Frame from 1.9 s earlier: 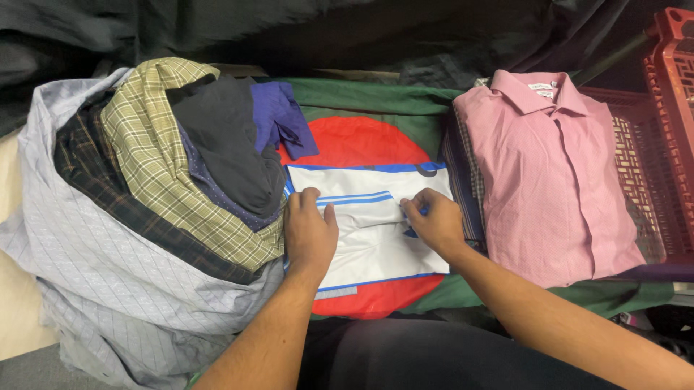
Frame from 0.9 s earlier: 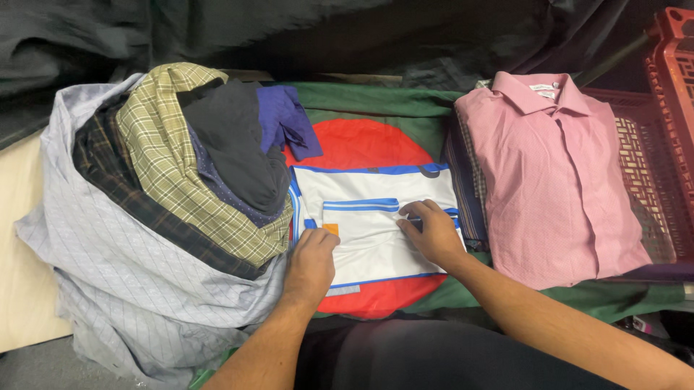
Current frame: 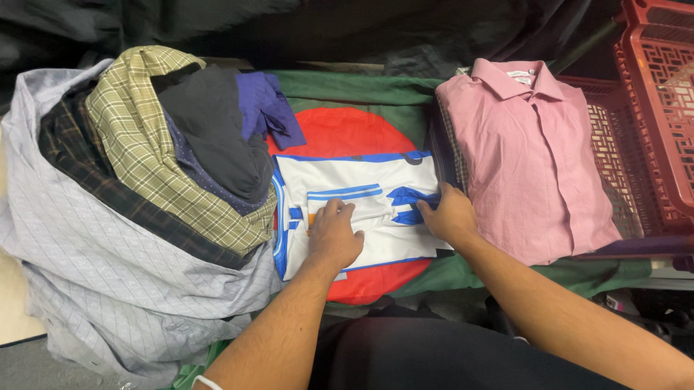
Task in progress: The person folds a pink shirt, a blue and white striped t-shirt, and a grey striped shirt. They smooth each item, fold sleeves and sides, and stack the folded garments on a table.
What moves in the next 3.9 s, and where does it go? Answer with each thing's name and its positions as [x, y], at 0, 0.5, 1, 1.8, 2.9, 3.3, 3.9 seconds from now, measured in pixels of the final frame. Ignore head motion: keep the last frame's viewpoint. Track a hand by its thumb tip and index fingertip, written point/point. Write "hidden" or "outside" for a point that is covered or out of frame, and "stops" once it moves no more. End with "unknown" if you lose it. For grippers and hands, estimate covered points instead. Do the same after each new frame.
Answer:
blue and white striped t-shirt: [365, 211] [373, 211] [314, 190] [522, 97] [554, 160] [558, 163] [558, 171]
left hand: [360, 234]/[351, 206] [372, 215]/[358, 202] [328, 180]/[363, 171] [457, 125]/[485, 117] [511, 210]/[518, 205] [495, 201]/[486, 214] [493, 184]/[478, 207]
right hand: [421, 203]/[445, 185] [423, 187]/[434, 187] [311, 237]/[310, 215] [681, 70]/[577, 61] [574, 146]/[557, 145] [573, 141]/[590, 146] [572, 137]/[567, 132]

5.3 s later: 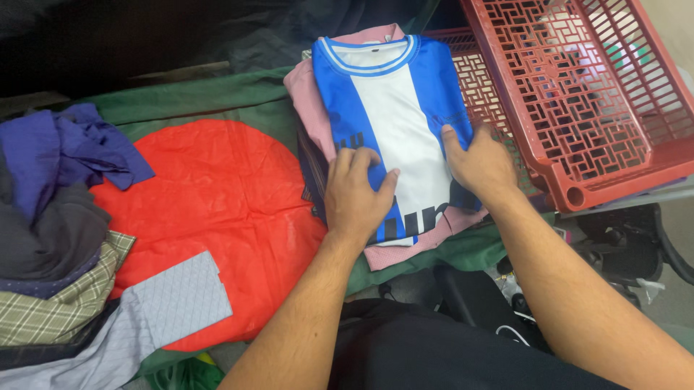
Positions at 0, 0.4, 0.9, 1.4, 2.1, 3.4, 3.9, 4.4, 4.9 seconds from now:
blue and white striped t-shirt: [401, 132] [400, 136] [400, 132] [402, 144] [384, 148] stops
light grey collared shirt: [119, 347] [119, 347] [119, 347] [119, 347] [119, 347] outside outside outside outside
left hand: [397, 171]/[377, 160] [407, 247]/[403, 213] [418, 220]/[419, 215] [414, 239]/[389, 235] [43, 224]/[22, 224] outside outside/[39, 270] outside outside
right hand: [448, 132]/[480, 131] [461, 139]/[487, 131] [459, 142]/[479, 141] [436, 144]/[474, 119] [232, 140]/[247, 112] [19, 282]/[51, 177] outside/[25, 188] outside outside

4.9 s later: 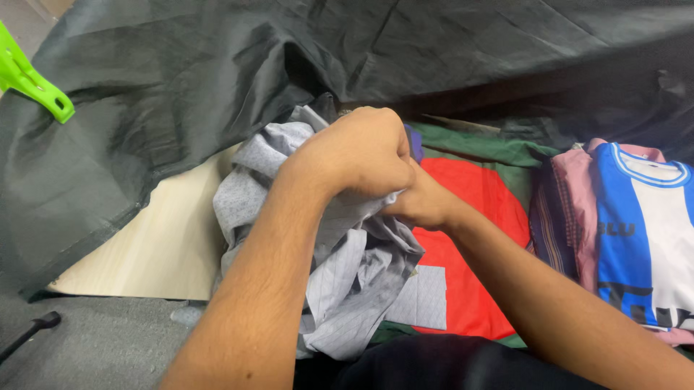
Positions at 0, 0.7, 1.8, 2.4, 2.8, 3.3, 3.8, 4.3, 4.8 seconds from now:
light grey collared shirt: [342, 255] [340, 234] [464, 336] [458, 302] [468, 299] [477, 309] [486, 334] [472, 339] [507, 373]
pile of plaid and dark shirts: [301, 169] [301, 169] [301, 169] [301, 169] [280, 185] [295, 188] [296, 173] [286, 194] [286, 194]
left hand: [390, 180]/[389, 176] [362, 172]/[335, 162] [380, 248]/[361, 254] [418, 210]/[407, 200] [364, 191]/[343, 189] [396, 204]/[388, 192] [397, 163]/[380, 152] [411, 255]/[397, 230] [395, 300]/[386, 290]
right hand: [367, 207]/[356, 150] [434, 154]/[404, 149] [516, 275]/[490, 268] [525, 243]/[510, 246] [549, 254]/[535, 254] [541, 256]/[531, 255] [521, 298]/[504, 295] [520, 314]/[502, 314] [541, 353]/[506, 346]

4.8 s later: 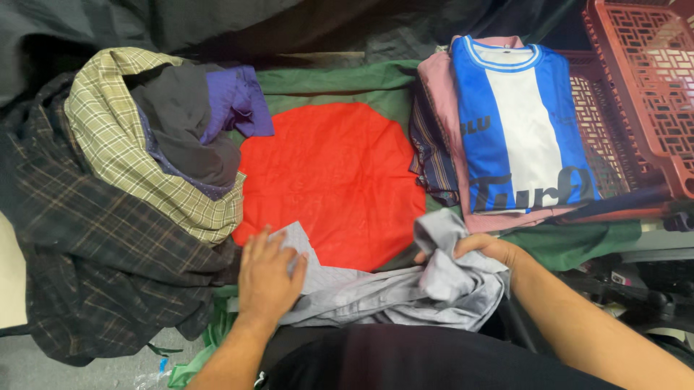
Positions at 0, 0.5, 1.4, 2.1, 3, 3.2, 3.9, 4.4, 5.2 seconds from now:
light grey collared shirt: [423, 287] [458, 265] [436, 310] [394, 230] [387, 240] [384, 231] [396, 223] [401, 226] [396, 235]
left hand: [300, 257]/[289, 249] [347, 287]/[324, 309] [418, 156]/[399, 169] [277, 197]/[265, 186] [343, 179]/[334, 165] [367, 159]/[368, 156] [388, 136]/[396, 149] [398, 145]/[411, 146] [391, 140]/[385, 140]
right hand: [447, 261]/[420, 262] [456, 217]/[424, 204] [458, 214]/[488, 142] [519, 109]/[522, 117] [449, 130]/[452, 136] [443, 126]/[441, 130] [425, 141]/[422, 147] [421, 143]/[417, 141] [410, 147]/[403, 152]

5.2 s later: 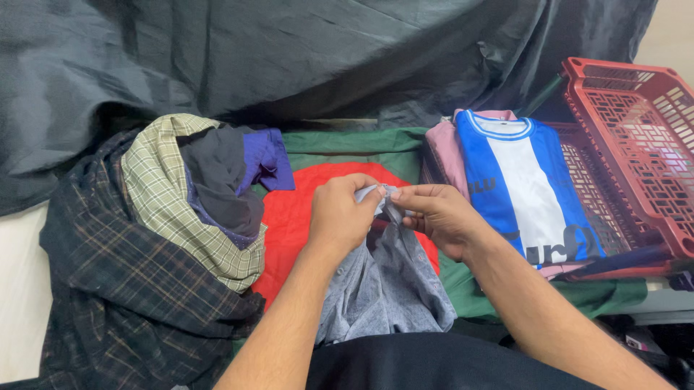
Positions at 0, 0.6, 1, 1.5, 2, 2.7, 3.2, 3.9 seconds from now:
light grey collared shirt: [388, 276] [394, 294] [395, 294] [385, 301] [386, 299] [386, 302] [389, 299] [387, 306]
left hand: [380, 189]/[375, 189] [388, 214]/[385, 209] [386, 225]/[391, 213] [388, 236]/[392, 221] [380, 224]/[379, 220] [379, 229]/[378, 214] [379, 232]/[380, 222] [379, 233]/[379, 225]
right hand: [398, 195]/[392, 200] [409, 210]/[397, 216] [407, 217]/[400, 220] [393, 222]/[388, 225] [391, 219]/[387, 223] [384, 227]/[383, 227] stops

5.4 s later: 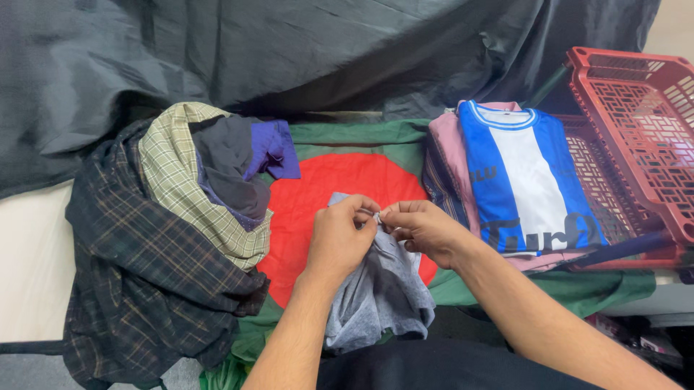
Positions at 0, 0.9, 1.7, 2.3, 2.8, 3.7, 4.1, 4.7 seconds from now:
light grey collared shirt: [380, 284] [389, 312] [403, 316] [396, 327] [394, 316] [368, 323] [433, 343] [406, 313]
left hand: [373, 218]/[375, 208] [429, 271]/[428, 264] [372, 256]/[370, 251] [383, 233]/[380, 224] [365, 216]/[369, 229] [290, 249]/[298, 266] [365, 345]/[350, 306] [305, 278]/[282, 273]
right hand: [384, 217]/[384, 223] [407, 244]/[397, 243] [438, 258]/[449, 258] [448, 289]/[423, 263] [445, 269]/[434, 219] [474, 224]/[467, 221] [602, 221]/[591, 230] [599, 202]/[599, 196]

